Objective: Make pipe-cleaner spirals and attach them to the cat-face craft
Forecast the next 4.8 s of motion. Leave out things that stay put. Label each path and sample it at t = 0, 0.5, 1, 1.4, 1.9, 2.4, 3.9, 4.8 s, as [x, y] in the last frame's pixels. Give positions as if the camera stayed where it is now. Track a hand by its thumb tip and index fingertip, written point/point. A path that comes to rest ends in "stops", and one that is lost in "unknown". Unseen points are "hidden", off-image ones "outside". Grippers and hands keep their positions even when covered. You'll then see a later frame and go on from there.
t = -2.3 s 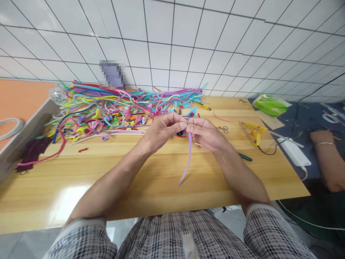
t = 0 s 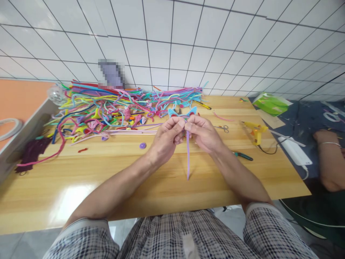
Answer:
purple pipe cleaner: [188, 148] [192, 125] [189, 128] [176, 159] [177, 144] [192, 129] [187, 128] [185, 121]
left hand: [190, 120]/[184, 126] [198, 130]/[187, 130] [196, 133]/[185, 135] [175, 157]/[171, 159] [180, 146]/[172, 146] [194, 118]/[187, 124] [190, 116]/[182, 124] [190, 116]/[183, 123]
right hand: [184, 124]/[189, 130] [190, 120]/[194, 123] [189, 128]/[189, 132] [177, 157]/[173, 159] [179, 143]/[173, 146] [191, 120]/[186, 120] [185, 124]/[185, 117] [186, 122]/[185, 126]

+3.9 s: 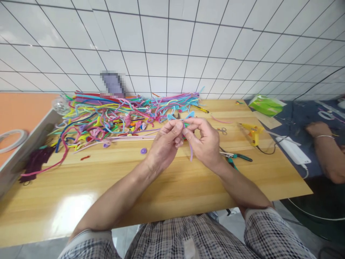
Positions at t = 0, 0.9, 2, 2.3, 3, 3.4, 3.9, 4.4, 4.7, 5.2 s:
purple pipe cleaner: [185, 132] [183, 126] stops
right hand: [183, 128]/[183, 122] [184, 127]/[183, 131] [187, 126]/[185, 129] [185, 127]/[186, 130] [184, 127]/[186, 131] [188, 126]/[189, 130] [186, 126]/[188, 131] [186, 128]/[188, 133] [182, 125]/[185, 129] [183, 126]/[185, 130]

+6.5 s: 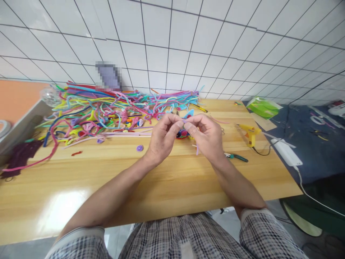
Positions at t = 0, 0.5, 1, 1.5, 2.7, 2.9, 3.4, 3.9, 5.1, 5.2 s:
left hand: [186, 121]/[181, 126] [182, 122]/[181, 126] [185, 120]/[181, 125] [186, 122]/[182, 125] [184, 121]/[181, 126] [183, 122]/[180, 126] [178, 122]/[177, 127] [182, 121]/[181, 125] stops

